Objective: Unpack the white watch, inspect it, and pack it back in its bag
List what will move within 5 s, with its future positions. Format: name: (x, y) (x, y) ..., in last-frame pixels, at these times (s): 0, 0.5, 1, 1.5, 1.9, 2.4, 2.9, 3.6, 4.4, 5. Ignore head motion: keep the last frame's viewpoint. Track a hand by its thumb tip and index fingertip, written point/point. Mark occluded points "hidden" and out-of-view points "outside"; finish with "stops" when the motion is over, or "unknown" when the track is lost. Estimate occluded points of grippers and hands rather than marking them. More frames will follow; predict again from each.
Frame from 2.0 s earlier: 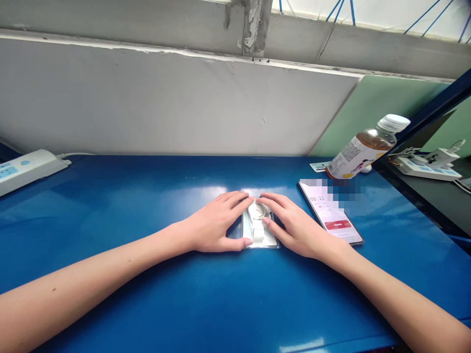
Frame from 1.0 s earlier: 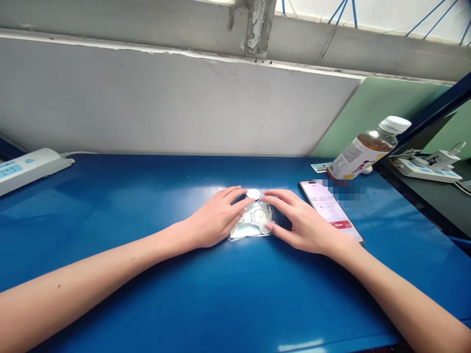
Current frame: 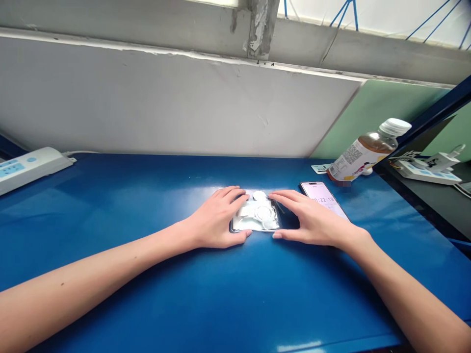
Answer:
clear plastic watch bag with white card: (255, 215) (257, 211) (255, 205) (257, 212) (257, 216) (255, 215) stops
left hand: (249, 232)/(253, 199) (250, 221)/(253, 201) (244, 211)/(246, 177) (249, 219)/(250, 198) (253, 225)/(253, 200) (253, 228)/(250, 203) (252, 228)/(251, 202) (251, 229)/(253, 204) (251, 228)/(251, 200) (252, 225)/(255, 202)
right hand: (275, 237)/(267, 197) (278, 219)/(262, 203) (278, 208)/(272, 211) (277, 205)/(268, 194) (277, 208)/(268, 199) (268, 227)/(266, 195) (271, 216)/(261, 200) (278, 212)/(261, 200) (272, 213)/(267, 212) (271, 220)/(265, 212)

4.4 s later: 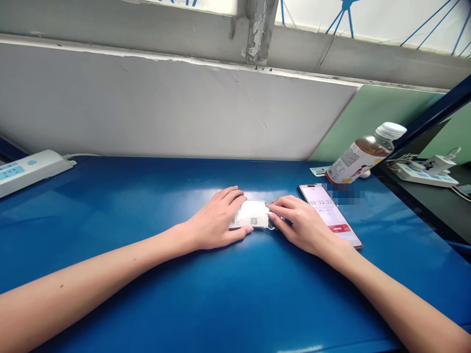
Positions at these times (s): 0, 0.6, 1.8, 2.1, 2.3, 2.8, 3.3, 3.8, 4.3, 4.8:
white wristwatch: hidden hidden hidden hidden hidden (273, 209) (270, 209) (278, 210) (283, 201) (293, 196)
left hand: (250, 231)/(250, 202) (250, 228)/(253, 205) (248, 226)/(249, 202) (248, 227)/(248, 202) (248, 228)/(249, 202) (248, 227)/(247, 202) (248, 227)/(249, 203) (247, 227)/(249, 203) (247, 227)/(250, 203) (249, 225)/(248, 193)
right hand: (271, 215)/(265, 214) (270, 223)/(264, 215) (276, 217)/(270, 210) (275, 221)/(270, 208) (269, 223)/(263, 208) (276, 217)/(274, 204) (277, 216)/(262, 207) (281, 218)/(272, 206) (287, 209)/(279, 198) (299, 206)/(294, 192)

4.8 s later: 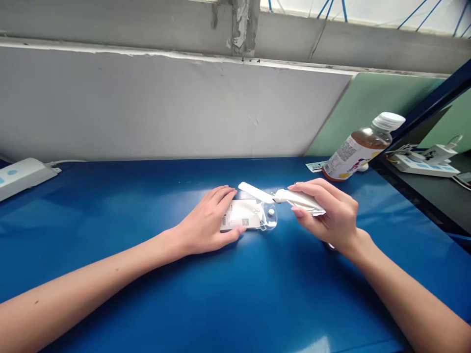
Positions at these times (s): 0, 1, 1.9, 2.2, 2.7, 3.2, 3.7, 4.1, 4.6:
white wristwatch: (284, 197) (240, 169) (241, 174) (274, 141) (233, 179) (234, 184) (238, 186) (238, 186) (241, 195)
left hand: (241, 228)/(240, 194) (254, 219)/(273, 238) (255, 202)/(266, 231) (260, 211)/(275, 240) (248, 197)/(256, 196) (253, 205)/(264, 221) (255, 201)/(260, 217) (255, 202)/(263, 215) (235, 202)/(243, 198)
right hand: (291, 208)/(286, 193) (217, 148)/(226, 177) (238, 138)/(216, 149) (287, 101)/(251, 121) (220, 157)/(210, 172) (219, 157)/(203, 174) (233, 138)/(201, 165) (229, 141)/(201, 165) (254, 204)/(241, 190)

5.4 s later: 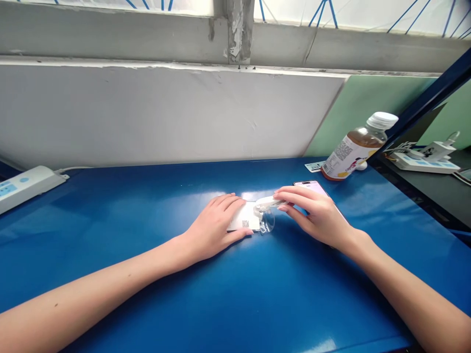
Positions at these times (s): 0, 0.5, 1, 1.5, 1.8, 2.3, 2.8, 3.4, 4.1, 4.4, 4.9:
white wristwatch: (268, 204) (269, 207) (263, 214) (263, 211) hidden hidden hidden hidden hidden hidden hidden
right hand: (282, 207)/(274, 200) (285, 213)/(276, 207) (272, 221)/(258, 215) (277, 218)/(267, 199) (273, 234)/(258, 211) (270, 233)/(258, 223) (266, 237)/(258, 216) (273, 220)/(269, 218) (268, 233)/(257, 215) stops

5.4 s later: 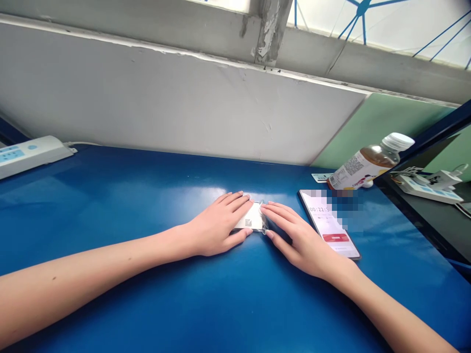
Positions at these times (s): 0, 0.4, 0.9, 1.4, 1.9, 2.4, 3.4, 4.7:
clear plastic watch bag with white card: (251, 217) (251, 217) (251, 217) (251, 218) (250, 218) (249, 216) (267, 220) (261, 222)
left hand: (251, 232)/(255, 204) (251, 232)/(255, 204) (251, 232)/(255, 204) (252, 233)/(255, 205) (252, 232)/(255, 205) (253, 231)/(253, 204) (252, 240)/(250, 181) (251, 248)/(256, 202)
right hand: (270, 234)/(258, 211) (271, 234)/(257, 211) (270, 235)/(256, 211) (266, 237)/(255, 214) (255, 244)/(252, 220) (269, 222)/(255, 216) (280, 201)/(276, 201) (272, 250)/(266, 196)

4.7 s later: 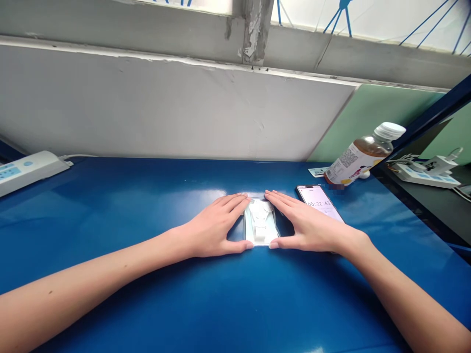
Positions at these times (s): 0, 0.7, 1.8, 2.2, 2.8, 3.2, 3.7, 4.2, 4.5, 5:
clear plastic watch bag with white card: (260, 222) (261, 222) (261, 222) (260, 221) (255, 215) (251, 214) (251, 215) (254, 214) stops
left hand: (252, 247)/(254, 201) (252, 246)/(254, 200) (253, 246)/(250, 198) (251, 245)/(249, 198) (241, 226)/(248, 199) (247, 230)/(253, 200) (248, 231)/(251, 202) (247, 230)/(245, 199) (245, 233)/(245, 199) (246, 231)/(241, 196)
right hand: (273, 248)/(264, 195) (273, 249)/(266, 194) (274, 250)/(268, 194) (273, 251)/(269, 194) (271, 225)/(268, 199) (271, 223)/(264, 200) (272, 234)/(261, 200) (275, 235)/(266, 200) stops

